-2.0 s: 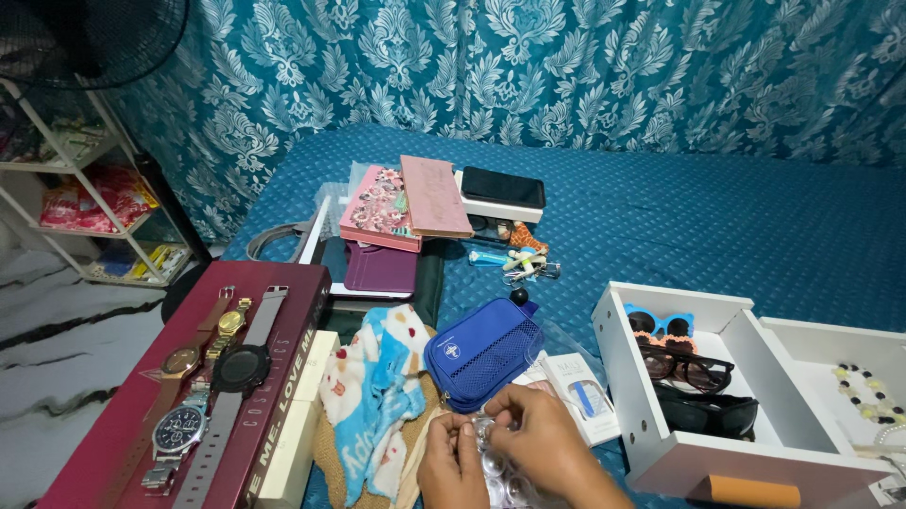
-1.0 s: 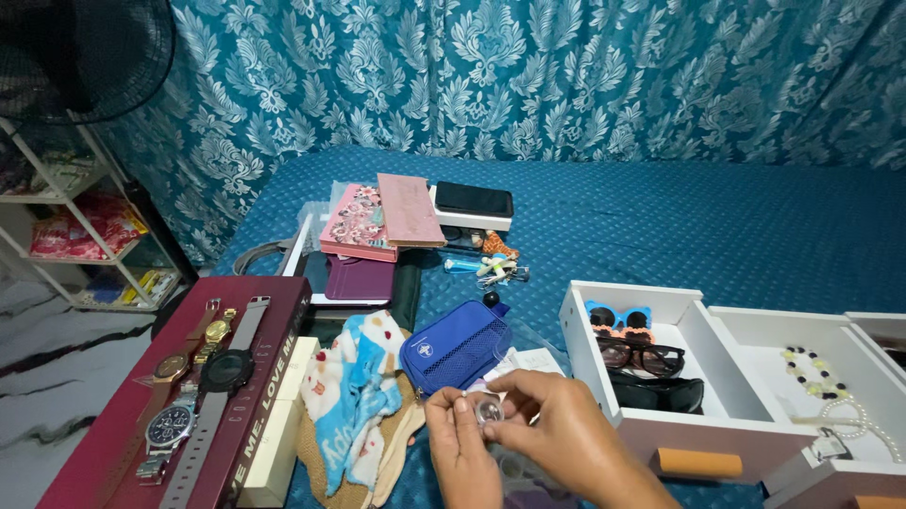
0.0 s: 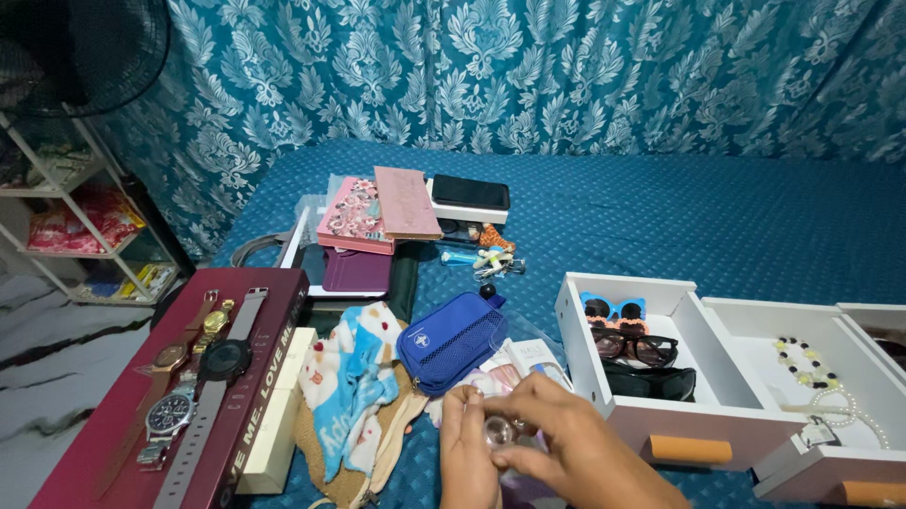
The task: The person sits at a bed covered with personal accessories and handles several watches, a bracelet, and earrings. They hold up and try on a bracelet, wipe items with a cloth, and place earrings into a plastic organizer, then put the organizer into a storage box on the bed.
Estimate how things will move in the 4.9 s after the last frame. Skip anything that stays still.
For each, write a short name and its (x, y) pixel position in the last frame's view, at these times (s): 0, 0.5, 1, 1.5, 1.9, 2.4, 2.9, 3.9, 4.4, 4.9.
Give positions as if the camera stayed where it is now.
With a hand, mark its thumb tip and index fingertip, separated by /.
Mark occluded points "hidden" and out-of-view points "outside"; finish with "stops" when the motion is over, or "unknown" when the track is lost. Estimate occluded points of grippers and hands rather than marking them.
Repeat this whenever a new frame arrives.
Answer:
small clear round jar: (498, 431) (498, 437) (484, 431) (486, 421) (493, 410) (492, 415) (485, 423) (492, 427) stops
small earring: hidden hidden (463, 389) (462, 387) (481, 400) hidden hidden hidden hidden hidden
left hand: (473, 395)/(482, 394) (474, 396)/(484, 396) (456, 393)/(467, 390) (456, 392)/(462, 388) (476, 408)/(473, 403) (472, 402)/(473, 387) (492, 443)/(485, 404) (496, 448)/(489, 408) (502, 449)/(493, 411) (497, 442)/(486, 409)
right hand: (501, 459)/(486, 407) (504, 463)/(493, 419) (530, 432)/(512, 407) (506, 418)/(502, 434) (513, 406)/(509, 426) (508, 410)/(509, 431) (515, 414)/(504, 429) (514, 420)/(494, 405) (510, 441)/(494, 411) (510, 443)/(490, 418)

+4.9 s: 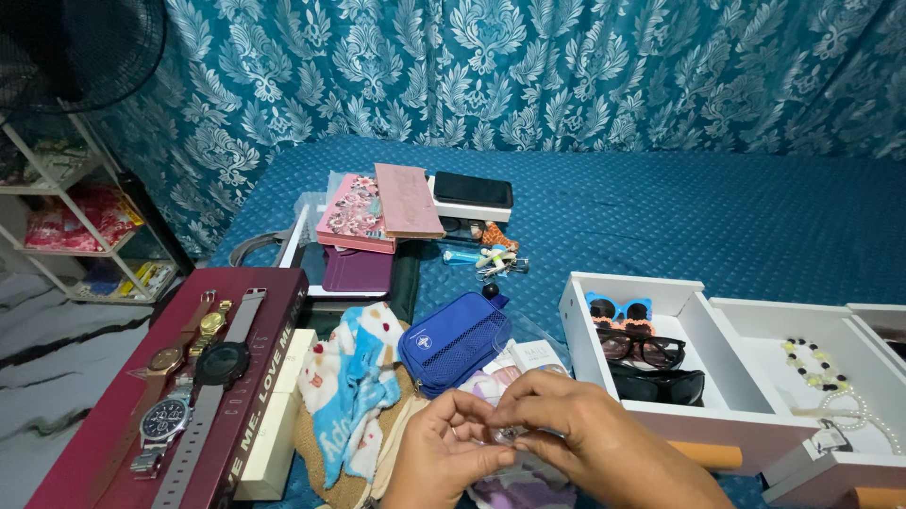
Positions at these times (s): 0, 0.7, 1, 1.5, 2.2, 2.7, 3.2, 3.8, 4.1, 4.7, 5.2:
clear plastic organizer tray: (515, 476) (515, 476) (515, 476) (515, 476) (515, 476) (515, 476) (453, 433) (474, 416) (482, 416) stops
small clear round jar: (503, 436) (511, 424) (515, 434) (512, 423) (504, 426) (489, 397) (457, 416) hidden hidden hidden hidden
left hand: (502, 449)/(490, 414) (493, 427)/(503, 409) (493, 431)/(505, 416) (491, 429)/(499, 411) (484, 432)/(500, 419) (441, 403)/(437, 381) (481, 491)/(440, 398) (470, 446)/(453, 404) (464, 438)/(449, 400) (443, 436)/(432, 400) (438, 440)/(436, 406)
right hand: (515, 452)/(495, 425) (515, 441)/(497, 411) (518, 451)/(497, 421) (513, 442)/(499, 408) (503, 442)/(495, 412) (493, 409)/(479, 379) (461, 429)/(461, 401) (526, 418)/(522, 399) (520, 448)/(519, 419) (550, 418)/(548, 397) (526, 384)/(530, 354)

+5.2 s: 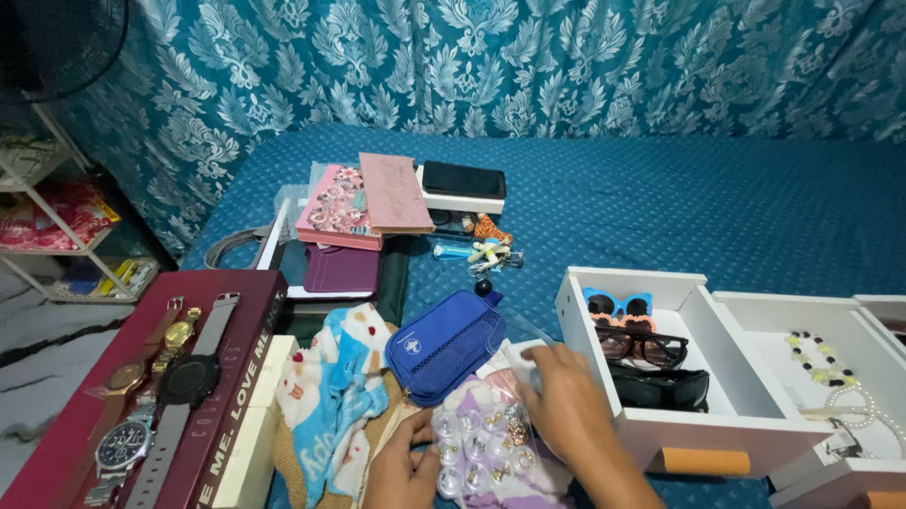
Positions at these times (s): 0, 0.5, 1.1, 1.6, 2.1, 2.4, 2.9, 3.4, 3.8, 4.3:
clear plastic organizer tray: (484, 450) (486, 450) (479, 458) (479, 459) (479, 458) (484, 452) (486, 432) (499, 428) (518, 413) (751, 329)
clear plastic organizer lid: (517, 361) (515, 362) (476, 441) (477, 456) (477, 455) (484, 448) (486, 428) (498, 423) (517, 408) (757, 324)
left hand: (432, 450)/(430, 412) (434, 449)/(432, 411) (435, 430)/(437, 419) (455, 457)/(442, 420) (453, 466)/(442, 425) (450, 463)/(440, 422) (443, 398)/(449, 413) (462, 393)/(465, 396) (501, 393)/(484, 372) (677, 326)/(648, 291)
right hand: (525, 390)/(529, 358) (519, 387)/(524, 347) (509, 506)/(476, 444) outside/(477, 453) (498, 506)/(479, 444) (521, 428)/(533, 417) (530, 381)/(530, 399) (529, 375)/(527, 388) (550, 365)/(538, 371) (779, 325)/(756, 309)

